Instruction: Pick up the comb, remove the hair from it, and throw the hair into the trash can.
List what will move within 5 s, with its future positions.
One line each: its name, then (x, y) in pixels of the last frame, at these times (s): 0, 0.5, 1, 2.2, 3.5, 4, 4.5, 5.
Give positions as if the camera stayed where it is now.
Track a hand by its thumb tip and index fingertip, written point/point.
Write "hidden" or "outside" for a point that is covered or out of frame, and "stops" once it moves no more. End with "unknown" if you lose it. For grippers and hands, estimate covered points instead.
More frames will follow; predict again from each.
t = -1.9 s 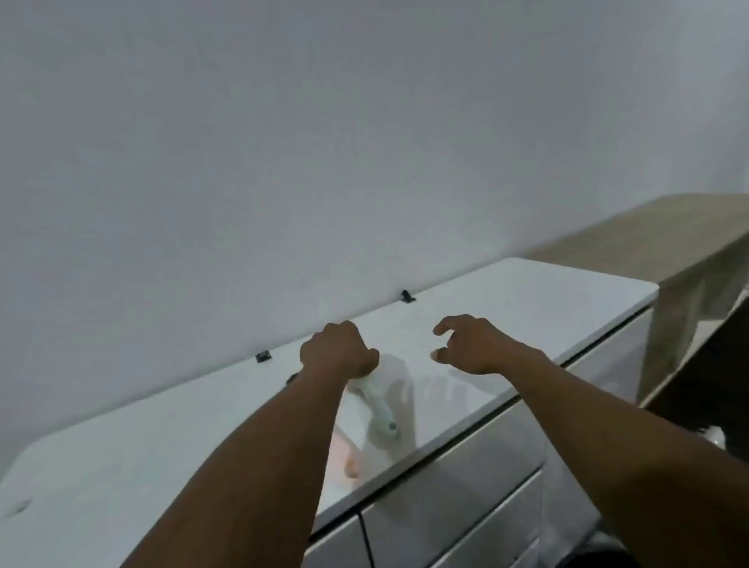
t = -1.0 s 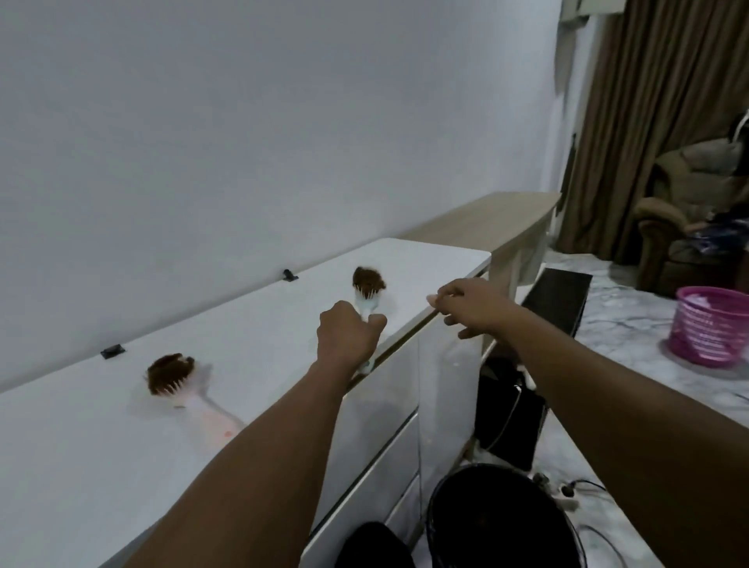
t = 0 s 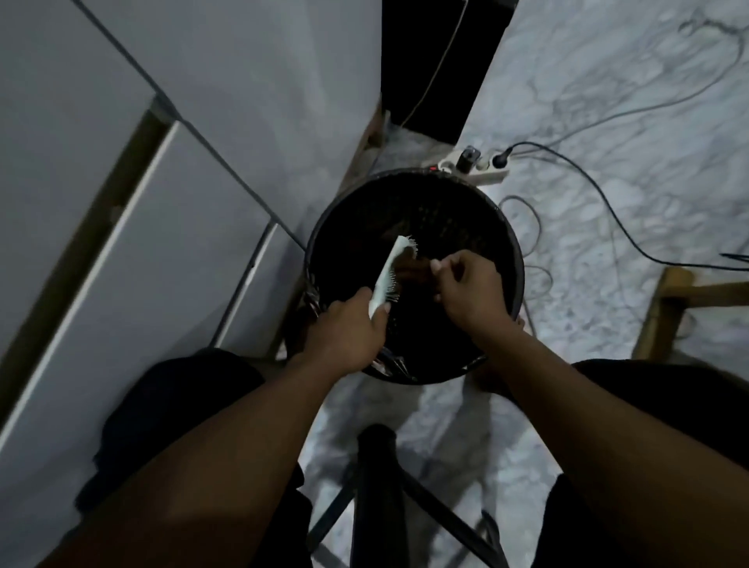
pale blue hairbrush: (383, 295) (395, 277) (401, 277) (404, 277) (410, 278) (375, 275) hidden hidden
brown hair clump: (412, 268) (429, 247) (429, 252) (434, 235) hidden hidden hidden hidden
left hand: (388, 300)/(374, 312) (404, 277)/(394, 300) (409, 274)/(402, 296) (413, 275)/(402, 288) (420, 270)/(411, 299) (387, 267)/(373, 310) unknown
right hand: (434, 258)/(438, 275) (449, 232)/(442, 242) (434, 243)/(434, 244) (408, 233)/(419, 236) (426, 227)/(424, 239) (444, 234)/(470, 212) unknown

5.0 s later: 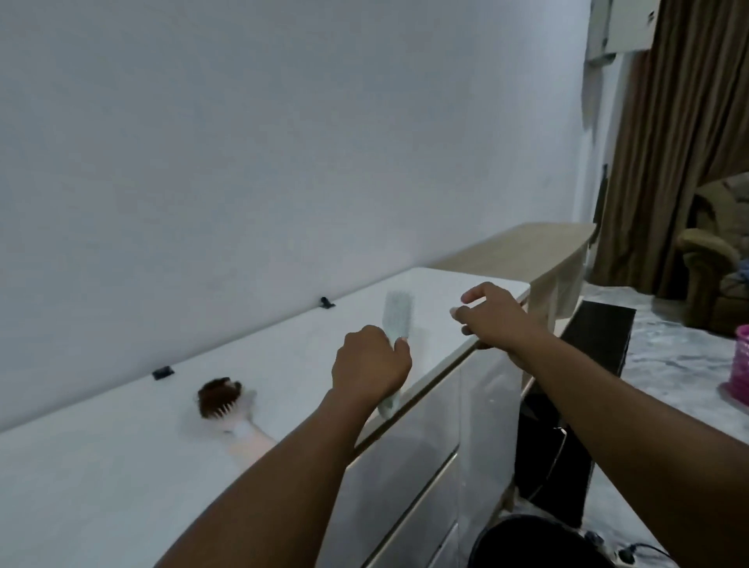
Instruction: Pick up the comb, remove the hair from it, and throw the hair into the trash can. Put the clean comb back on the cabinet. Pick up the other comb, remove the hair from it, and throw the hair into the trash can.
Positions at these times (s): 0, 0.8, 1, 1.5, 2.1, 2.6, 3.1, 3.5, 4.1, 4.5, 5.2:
pale blue hairbrush: (394, 343) (305, 394) (298, 389) (298, 389) (298, 389) (298, 389) (298, 389) (298, 389) hidden hidden hidden
pink hairbrush: (240, 430) (240, 430) (240, 430) (246, 442) (226, 412) (398, 353) (560, 425) (542, 502) outside outside outside
brown hair clump: (219, 395) (219, 395) (224, 392) (235, 385) (235, 349) (407, 306) (570, 381) (562, 470) outside outside outside
left hand: (402, 336)/(386, 358) (295, 360)/(281, 367) (262, 343)/(247, 358) (231, 391)/(208, 390) (239, 376)/(211, 371) (422, 341)/(387, 308) (593, 445)/(550, 402) (558, 507)/(542, 523) outside outside outside
right hand: (452, 308)/(462, 303) (341, 345)/(350, 343) (330, 339)/(340, 339) (293, 357)/(304, 352) (321, 351)/(331, 348) (435, 296)/(452, 296) (587, 374)/(594, 375) (577, 462)/(582, 464) outside (556, 565)/(559, 566) (554, 552)/(560, 560)

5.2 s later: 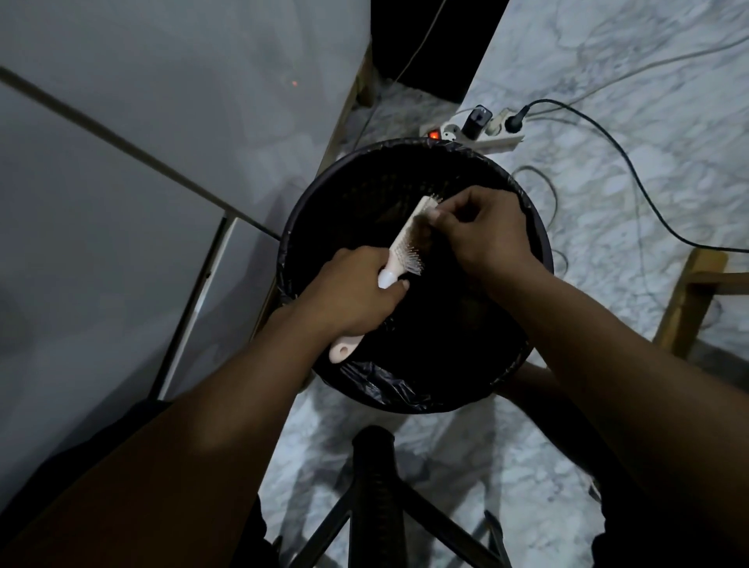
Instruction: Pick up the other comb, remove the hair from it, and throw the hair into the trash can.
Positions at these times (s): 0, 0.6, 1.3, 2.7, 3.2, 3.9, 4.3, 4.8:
pink hairbrush: (391, 273) (388, 256) (387, 257) (388, 250) (384, 251) (391, 243) stops
brown hair clump: (424, 233) (426, 213) (421, 217) (430, 201) (434, 202) (463, 190) (472, 185) (474, 187)
left hand: (409, 277)/(397, 282) (409, 257)/(396, 267) (408, 259)/(394, 273) (406, 249)/(389, 262) (402, 248)/(387, 264) (408, 243)/(389, 262) (408, 243)/(389, 262) (407, 250)/(393, 266)
right hand: (426, 208)/(435, 216) (454, 199)/(449, 206) (444, 202)/(427, 188) (446, 189)/(439, 191) (441, 183)/(442, 184) (444, 185)/(439, 181) (443, 187)/(440, 189) (449, 188)/(445, 184)

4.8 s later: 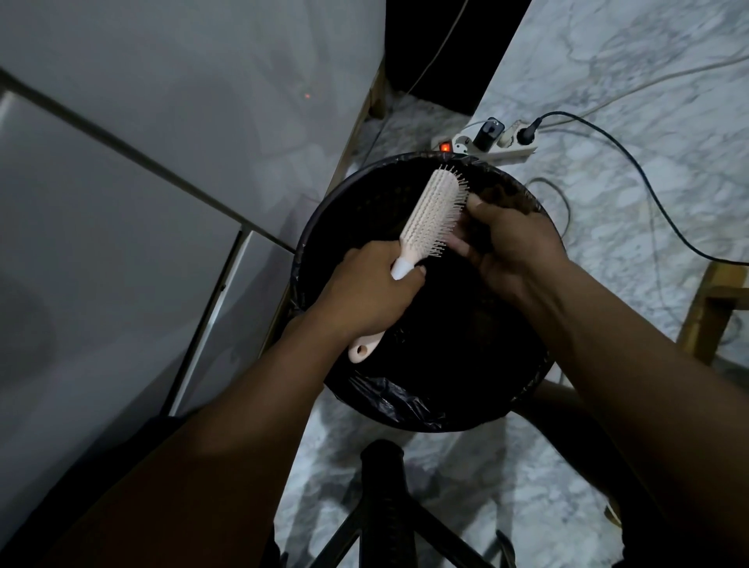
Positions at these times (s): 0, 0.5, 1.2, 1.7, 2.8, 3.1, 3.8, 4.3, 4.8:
pink hairbrush: (406, 262) (380, 267) (415, 276) (404, 274) (408, 278) (410, 282) (407, 284) (401, 272) (399, 270)
left hand: (422, 265)/(408, 281) (389, 267)/(373, 265) (441, 290)/(434, 295) (427, 283)/(421, 290) (429, 290)/(420, 292) (430, 302)/(424, 301) (422, 305)/(415, 306) (421, 285)/(417, 285) (423, 285)/(413, 291)
right hand: (466, 202)/(461, 198) (454, 225)/(449, 231) (453, 196)/(462, 208) (442, 194)/(444, 250) (434, 211)/(450, 207) (497, 190)/(479, 221) (501, 190)/(483, 217) (477, 200)/(469, 217) (445, 203)/(450, 250)

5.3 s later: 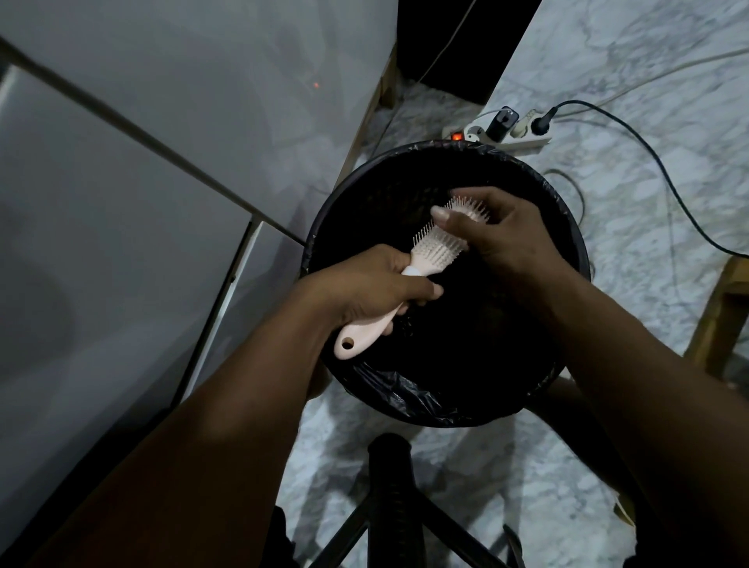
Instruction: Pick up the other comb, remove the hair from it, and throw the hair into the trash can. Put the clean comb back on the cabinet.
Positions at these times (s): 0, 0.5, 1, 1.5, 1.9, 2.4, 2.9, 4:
pink hairbrush: (413, 273) (415, 273) (412, 277) (394, 298) (390, 267) hidden hidden hidden
left hand: (439, 289)/(421, 300) (438, 294)/(428, 296) (432, 296)/(422, 298) (416, 312)/(393, 306) (445, 297)/(375, 267) unknown
right hand: (437, 212)/(448, 198) (502, 184)/(485, 208) (445, 214)/(463, 216) (488, 216)/(490, 250) (533, 190)/(543, 190) unknown

